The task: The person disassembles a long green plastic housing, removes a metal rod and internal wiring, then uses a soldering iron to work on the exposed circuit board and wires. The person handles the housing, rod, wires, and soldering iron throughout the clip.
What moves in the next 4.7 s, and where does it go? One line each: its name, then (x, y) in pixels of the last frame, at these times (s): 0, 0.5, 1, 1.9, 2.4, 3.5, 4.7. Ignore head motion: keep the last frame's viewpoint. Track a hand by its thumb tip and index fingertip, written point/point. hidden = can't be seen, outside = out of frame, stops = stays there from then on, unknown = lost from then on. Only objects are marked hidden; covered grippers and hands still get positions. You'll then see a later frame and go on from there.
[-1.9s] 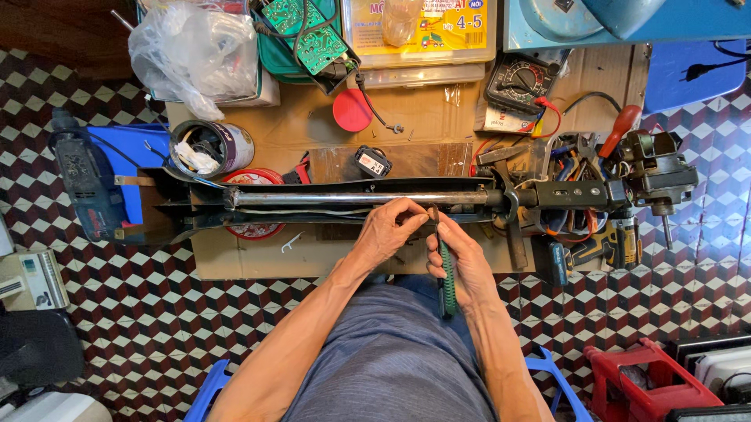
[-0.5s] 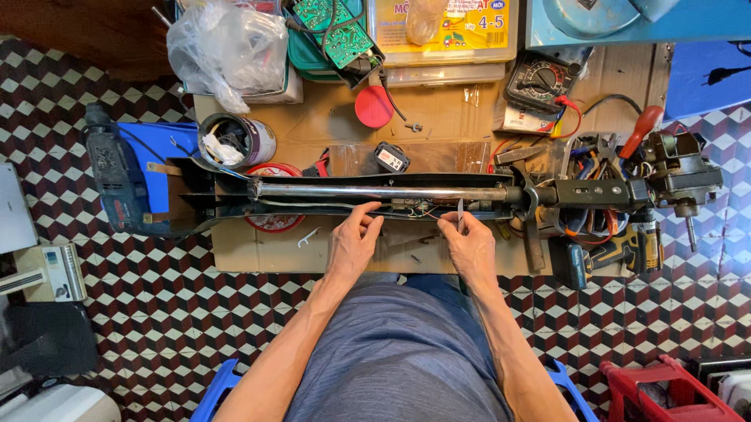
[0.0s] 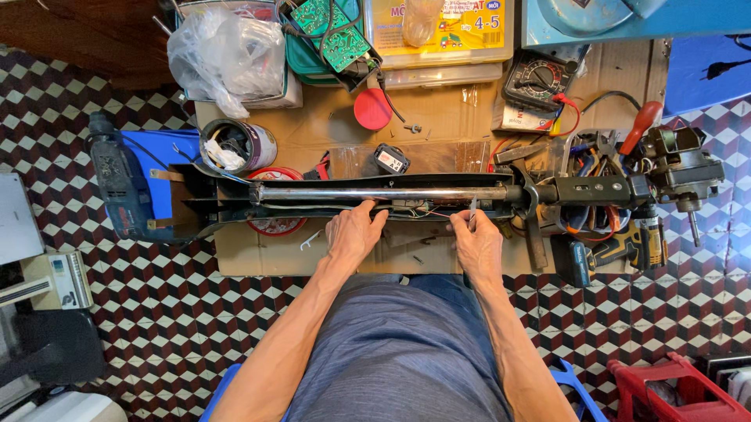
green utility knife: (473, 220) (474, 222) (463, 220) (473, 224) (473, 224) (455, 259) (469, 254)
thin electrical wires: (411, 211) (412, 211) (412, 208) (408, 210) (407, 207) (398, 202) (397, 204)
left hand: (385, 212)/(377, 204) (383, 207)/(380, 207) (382, 205)/(380, 208) (378, 210)/(374, 209) (378, 207)/(375, 206) (303, 210)/(300, 210) (272, 201)/(277, 201)

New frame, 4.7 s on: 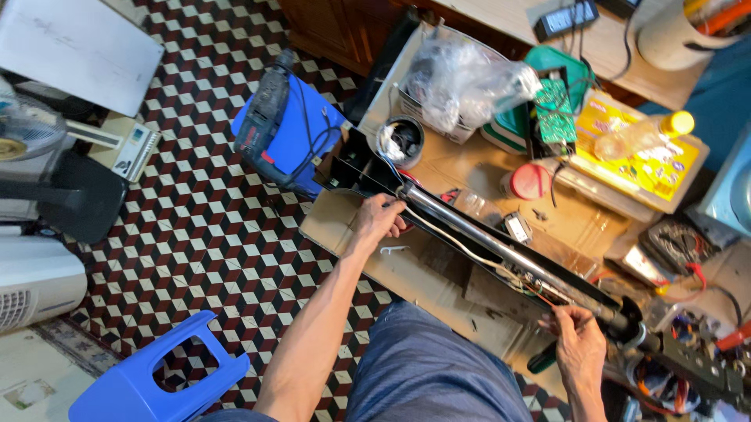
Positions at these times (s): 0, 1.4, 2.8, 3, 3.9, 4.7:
green utility knife: (544, 356) (553, 372) (503, 280) (508, 269) (513, 276) (511, 278)
long fan stand housing with metal rod and motor: (522, 265) (522, 265) (551, 288) (545, 285) (544, 287) (550, 286)
thin electrical wires: (499, 273) (509, 275) (528, 286) (517, 280) stops
left hand: (403, 203)/(401, 205) (402, 185)/(410, 180) (412, 205)/(415, 199) (411, 205)/(414, 198) (383, 207)/(380, 203) (407, 211)/(407, 208)
right hand: (562, 309)/(558, 311) (558, 318)/(562, 315) (451, 231)/(460, 218) (448, 230)/(453, 220) (453, 228)/(460, 218) (452, 232)/(460, 218)

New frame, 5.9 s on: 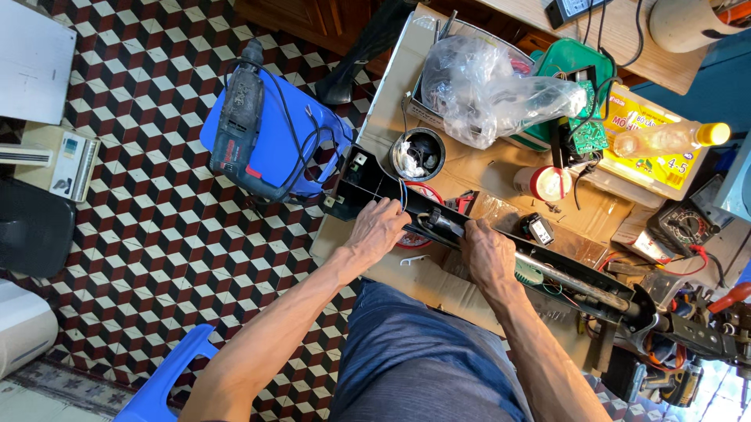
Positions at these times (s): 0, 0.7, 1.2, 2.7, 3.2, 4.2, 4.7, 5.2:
green utility knife: (526, 272) (529, 287) hidden (520, 345) hidden hidden (625, 361) (605, 336)
long fan stand housing with metal rod and motor: (557, 277) (548, 275) (541, 275) (534, 268) (537, 258) stops
thin electrical wires: (549, 288) (549, 288) (549, 288) (549, 288) (548, 283) (603, 298) (573, 282) (571, 282)
left hand: (402, 233)/(402, 224) (422, 236)/(420, 204) (413, 229)/(419, 197) (402, 208)/(400, 197) (401, 205)/(397, 195) (575, 299)/(578, 290) (554, 267)/(549, 262) (554, 270)/(546, 268)
right hand: (464, 238)/(470, 234) (468, 242)/(473, 231) (516, 280)/(527, 268) (569, 315)/(576, 307) (562, 299)/(560, 298) (577, 293)/(567, 294) (639, 323)/(598, 314) (607, 296)/(581, 288)

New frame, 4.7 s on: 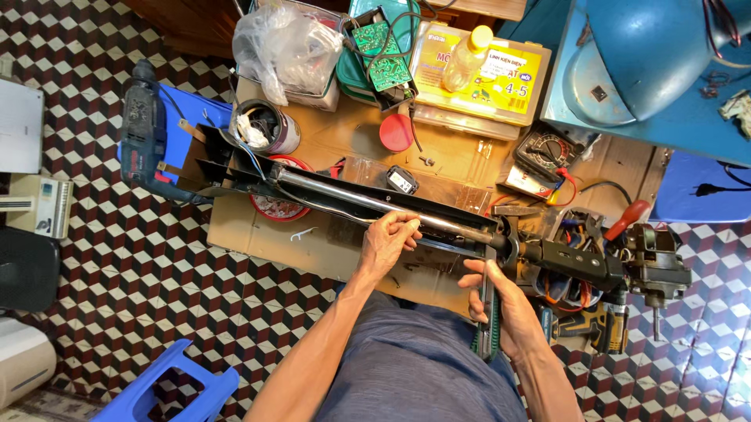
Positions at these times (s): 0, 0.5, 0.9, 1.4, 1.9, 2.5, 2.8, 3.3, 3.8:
green utility knife: (488, 307) (466, 284) (460, 248) (466, 266) (449, 275) (450, 272) (448, 271) (453, 280) (490, 270)
left hand: (415, 222)/(417, 219) (420, 226)/(421, 226) (427, 238)/(429, 232) (421, 227)/(423, 226) (420, 226)/(423, 226) (420, 223)/(425, 226) (423, 223)/(426, 225) (429, 227)/(428, 225) (426, 231)/(425, 228)
right hand: (492, 263)/(466, 263) (456, 240)/(445, 239) (439, 233)/(438, 238) (468, 223)/(449, 226) (435, 238)/(430, 222) (444, 228)/(434, 226) (446, 227)/(432, 223) (438, 240)/(433, 224) (498, 221)/(484, 215)

